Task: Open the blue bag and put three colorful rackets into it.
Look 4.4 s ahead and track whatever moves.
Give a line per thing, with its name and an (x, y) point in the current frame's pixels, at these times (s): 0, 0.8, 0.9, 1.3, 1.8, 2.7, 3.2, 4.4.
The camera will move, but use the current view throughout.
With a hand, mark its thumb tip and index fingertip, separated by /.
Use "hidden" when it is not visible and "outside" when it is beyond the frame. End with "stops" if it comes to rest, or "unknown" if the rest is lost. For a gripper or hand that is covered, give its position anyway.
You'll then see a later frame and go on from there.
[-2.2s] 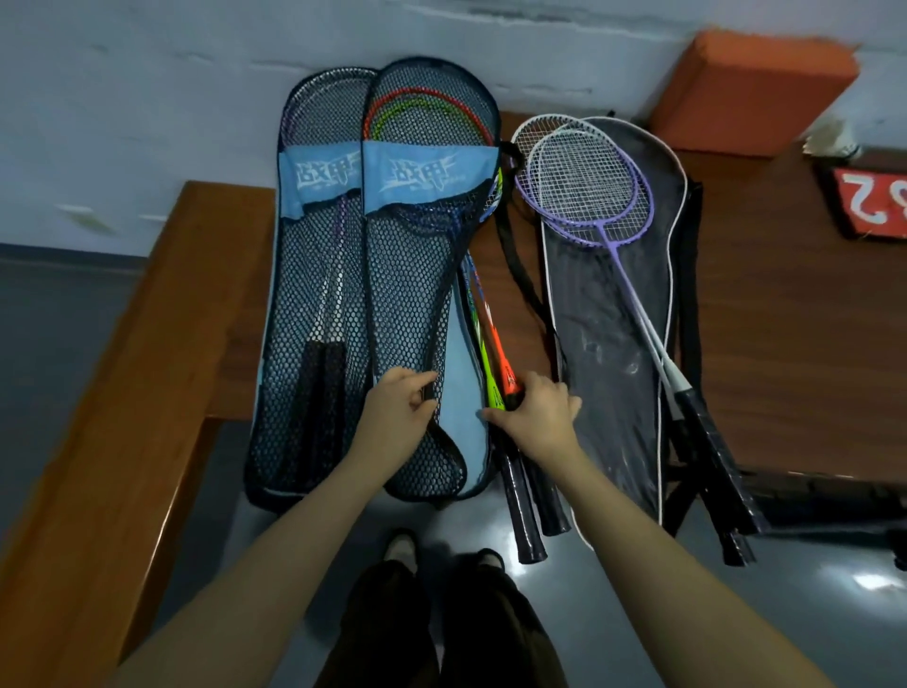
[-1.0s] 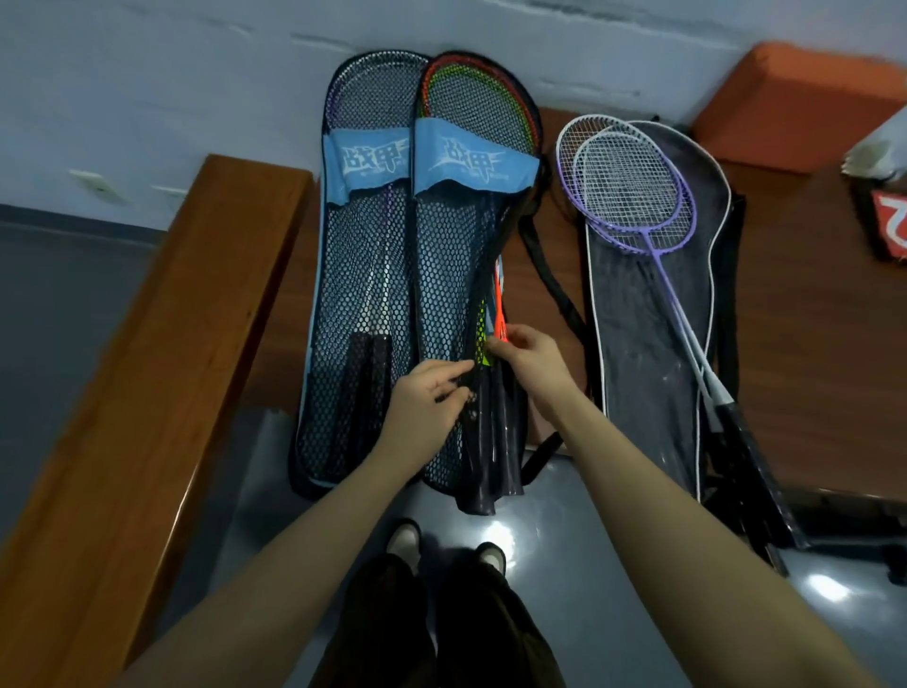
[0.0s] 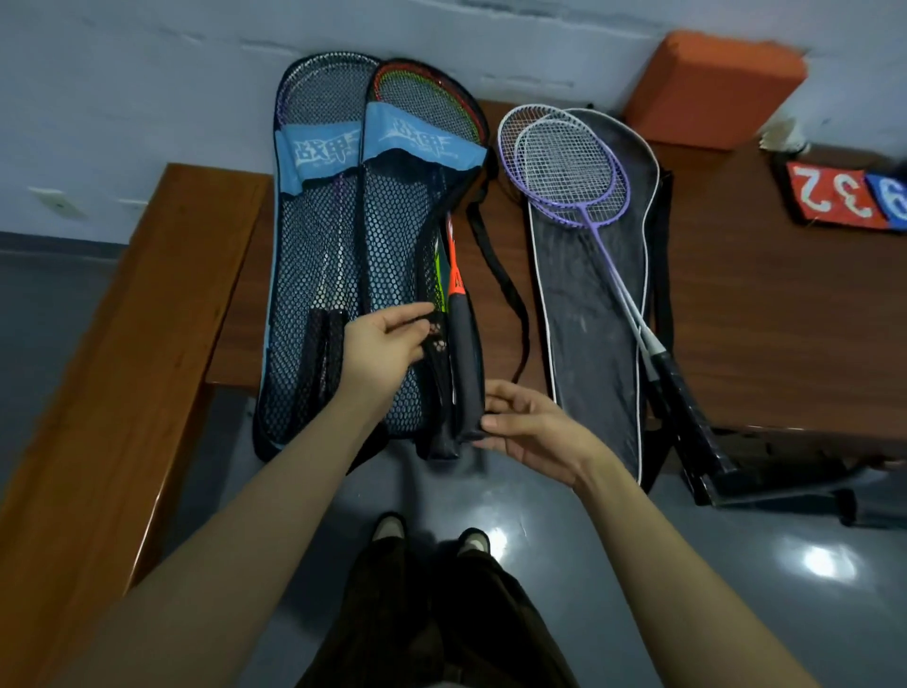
blue mesh racket bag: (417, 234) (467, 241) (471, 247) (493, 257) (519, 254) (536, 244) (535, 242) (472, 212)
bunch of colorful rackets: (442, 227) (483, 237) (487, 243) (505, 243) (528, 244) (548, 245) (549, 247) (490, 227)
left hand: (422, 324)/(431, 305) (498, 432)/(490, 345) (503, 425)/(493, 347) (518, 399)/(511, 360) (546, 407)/(544, 343) (596, 416)/(587, 385) (608, 420)/(599, 389) (438, 191)/(427, 162)
right hand: (477, 426)/(458, 396) (508, 406)/(506, 375) (510, 406)/(517, 372) (540, 389)/(561, 389) (567, 385)/(591, 390) (602, 405)/(626, 402) (612, 404)/(627, 406) (502, 186)/(509, 174)

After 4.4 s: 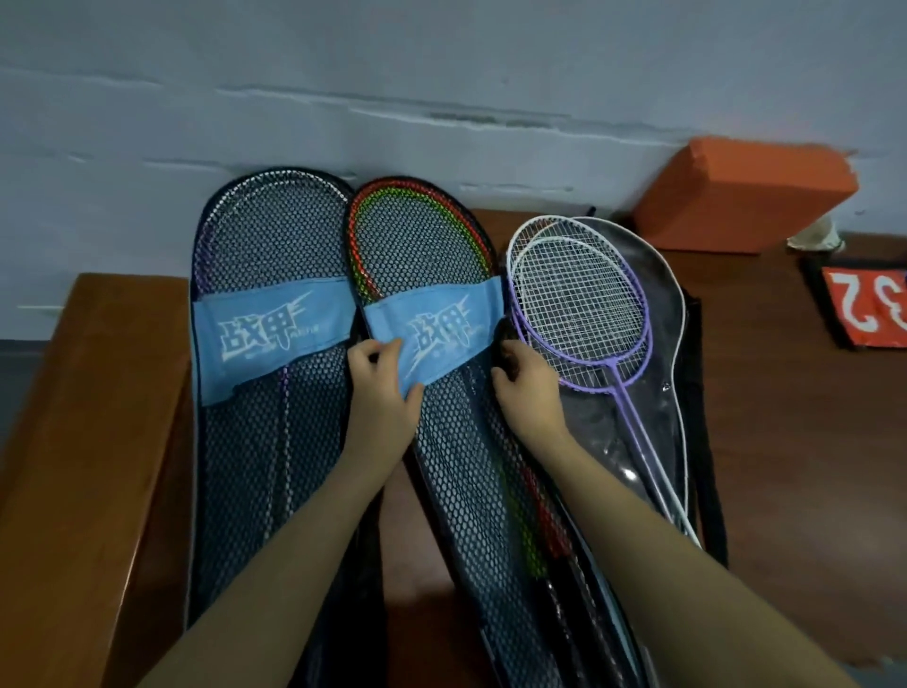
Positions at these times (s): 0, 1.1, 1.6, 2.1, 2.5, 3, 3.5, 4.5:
blue mesh racket bag: (461, 404) (408, 394) (425, 409) (435, 410) (451, 400) (446, 399) (440, 403) (460, 418)
bunch of colorful rackets: (486, 426) (434, 429) (456, 447) (462, 463) (469, 461) (470, 460) (468, 463) (486, 477)
left hand: (415, 384)/(397, 344) (463, 242)/(434, 220) (474, 267)/(454, 246) (464, 285)/(463, 252) (468, 293)/(465, 260) (466, 296)/(459, 264) (459, 293)/(450, 261) (530, 379)/(531, 371)
right hand: (497, 364)/(504, 338) (446, 324)/(447, 297) (459, 353)/(477, 346) (480, 307)/(504, 281) (528, 227)/(509, 227) (495, 280)/(506, 253) (493, 268)/(491, 255) (556, 398)/(542, 382)

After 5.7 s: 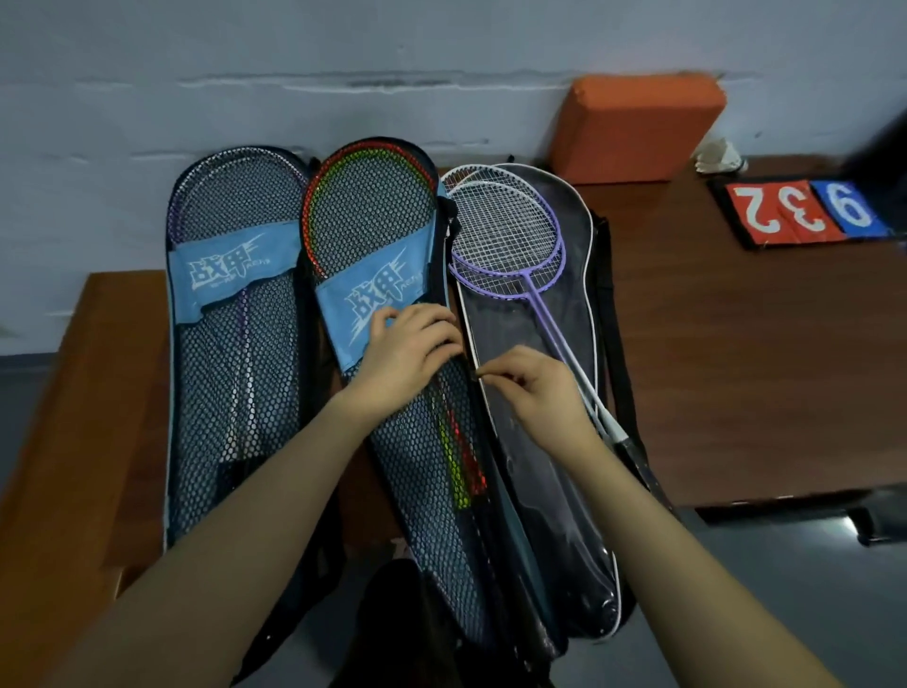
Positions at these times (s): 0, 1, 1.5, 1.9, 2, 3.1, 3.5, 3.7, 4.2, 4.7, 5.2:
blue mesh racket bag: (411, 362) (413, 356) (430, 360) (452, 353) (455, 352) (437, 339) (428, 323) (418, 332) (412, 342) (385, 340) (237, 352)
bunch of colorful rackets: (432, 390) (429, 364) (447, 370) (472, 354) (474, 353) (460, 348) (452, 332) (441, 336) (425, 345) (394, 338) (246, 344)
left hand: (458, 342)/(458, 345) (456, 346)/(467, 341) (526, 409)/(530, 408) (563, 389)/(561, 386) (562, 394)/(559, 393) (477, 434)/(459, 400) (460, 399)/(415, 358) (429, 395)/(389, 352) (382, 365)/(354, 338) (335, 350)/(310, 313) (145, 367)/(114, 327)
right hand: (487, 375)/(477, 373) (549, 461)/(539, 462) (579, 456)/(572, 454) (662, 504)/(649, 501) (656, 512)/(645, 508) (543, 428)/(557, 393) (507, 375)/(491, 339) (496, 379)/(478, 340) (454, 350)/(448, 307) (432, 340)/(426, 302) (269, 347)/(264, 307)

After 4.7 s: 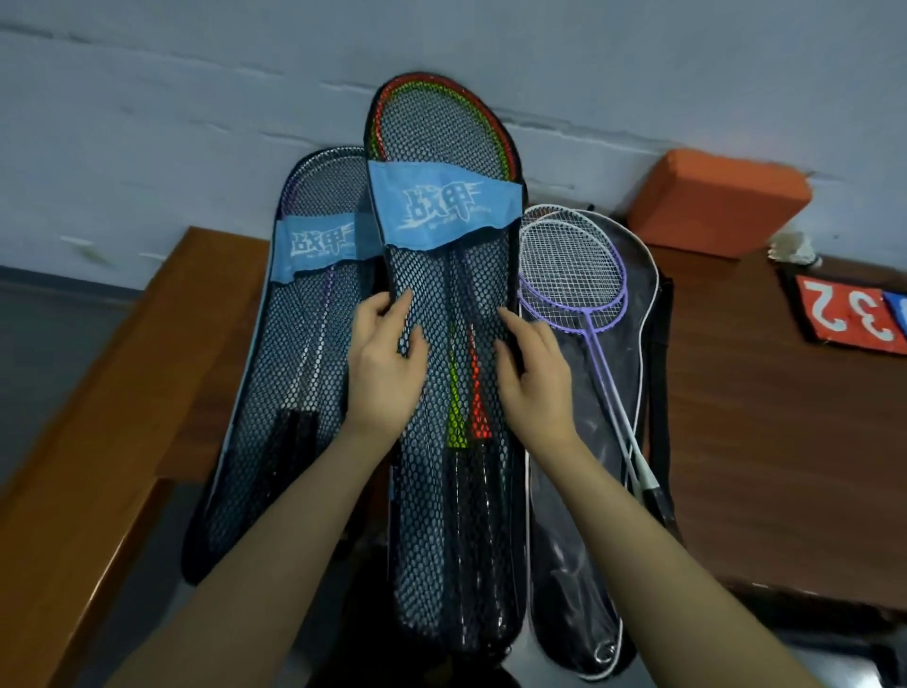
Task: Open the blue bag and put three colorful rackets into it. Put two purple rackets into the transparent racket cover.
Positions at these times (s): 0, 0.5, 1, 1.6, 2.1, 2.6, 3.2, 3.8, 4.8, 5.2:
blue mesh racket bag: (451, 333) (340, 309) (335, 342) (343, 342) (320, 329) stops
bunch of colorful rackets: (461, 333) (320, 305) (280, 320) (291, 322) (511, 181) stops
pair of purple rackets: (608, 386) (608, 386) (608, 386) (608, 386) (608, 386) (604, 379) (605, 382) (654, 366) (782, 438) (775, 443)
transparent racket cover: (587, 404) (587, 404) (587, 404) (587, 404) (587, 404) (572, 398) (566, 396) (568, 393) (571, 408) (585, 411)
left hand: (412, 327)/(399, 289) (255, 299)/(241, 260) (246, 315)/(244, 284) (268, 337)/(265, 312) (451, 345)/(448, 327) (545, 386)/(526, 350) (534, 387)/(519, 353) (539, 382)/(521, 352) (638, 401)/(640, 380) (635, 380)/(645, 364)
right hand: (500, 340)/(502, 306) (364, 307)/(367, 274) (336, 313)/(340, 291) (358, 354)/(364, 329) (525, 362)/(529, 344) (602, 386)/(604, 359) (589, 368)/(601, 341) (652, 356)/(655, 327) (777, 432)/(784, 387) (779, 438)/(777, 392)

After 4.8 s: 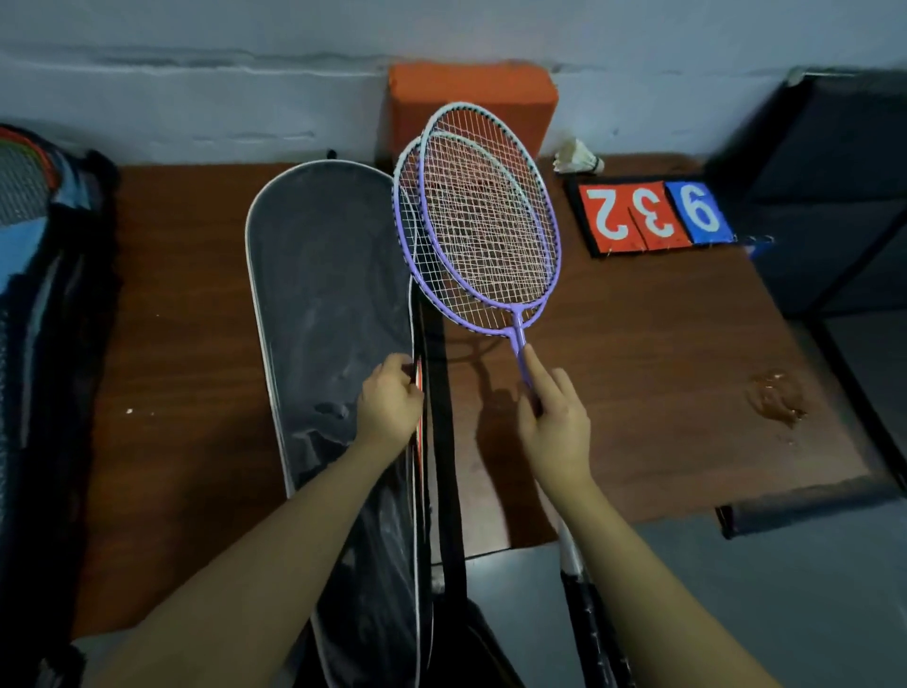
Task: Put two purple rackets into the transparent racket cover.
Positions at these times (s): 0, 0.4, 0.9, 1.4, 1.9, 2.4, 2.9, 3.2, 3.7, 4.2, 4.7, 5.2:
pair of purple rackets: (536, 397) (529, 406) (569, 420) (554, 432) (559, 438) (546, 437) (555, 442) (580, 438) (565, 450) (525, 451) (484, 437) (366, 357)
transparent racket cover: (347, 411) (344, 420) (376, 405) (386, 384) (366, 381) (381, 389) (375, 392) (380, 393) (381, 392) (377, 389) (361, 372) (308, 362)
left hand: (406, 388)/(409, 361) (377, 374)/(395, 348) (389, 345)/(392, 310) (405, 338)/(415, 303) (386, 327)/(390, 293) (406, 338)/(408, 303) (404, 342)/(406, 310) (404, 340)/(410, 310) (388, 332)/(383, 298) (405, 329)/(408, 295) (384, 310)/(394, 278) (329, 327)/(337, 294)
right hand: (527, 393)/(527, 341) (527, 401)/(521, 349) (566, 417)/(554, 363) (533, 427)/(536, 375) (547, 433)/(532, 388) (530, 430)/(543, 374) (539, 441)/(538, 393) (558, 433)/(558, 389) (549, 449)/(546, 408) (514, 451)/(503, 411) (467, 431)/(456, 402) (364, 360)/(353, 335)

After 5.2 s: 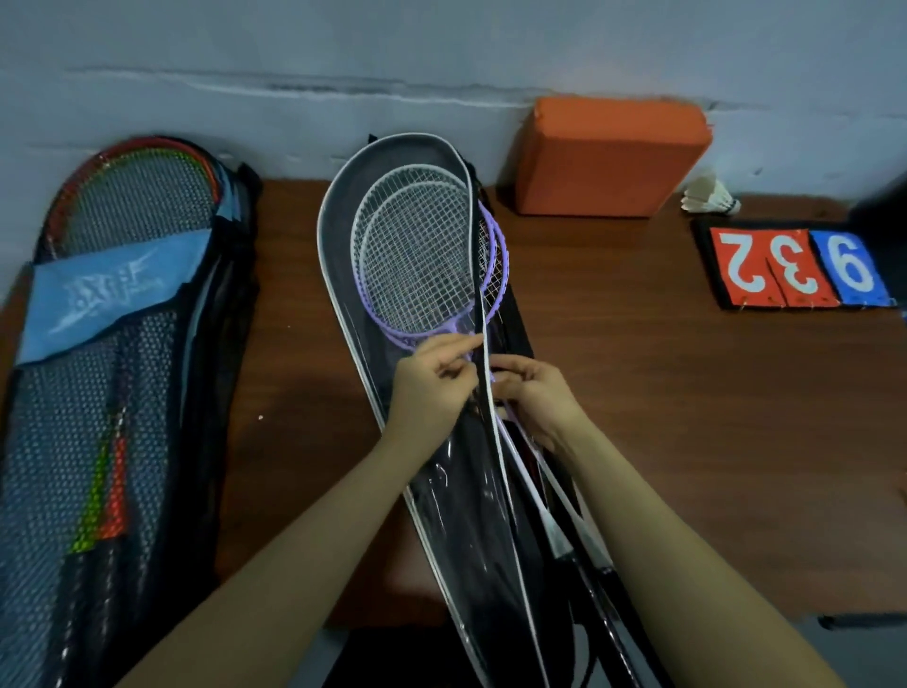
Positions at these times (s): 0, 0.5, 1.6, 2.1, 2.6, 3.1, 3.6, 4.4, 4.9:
pair of purple rackets: (489, 394) (462, 406) (464, 447) (429, 454) (404, 470) (394, 488) (379, 545) (371, 630) (416, 588)
transparent racket cover: (439, 397) (395, 410) (414, 457) (394, 477) (372, 513) (360, 518) (362, 535) (358, 651) (414, 605)
left hand: (466, 366)/(478, 333) (435, 374)/(442, 344) (470, 577)/(484, 528) (454, 589)/(468, 572) (444, 599)/(450, 582) (440, 587)/(455, 577) (437, 562)/(449, 552) outside/(460, 680) outside/(539, 667)
right hand: (486, 397)/(476, 370) (482, 397)/(476, 371) (559, 616)/(563, 592) (522, 635)/(514, 603) (492, 659)/(474, 633) (487, 652)/(470, 593) outside/(510, 674) outside outside

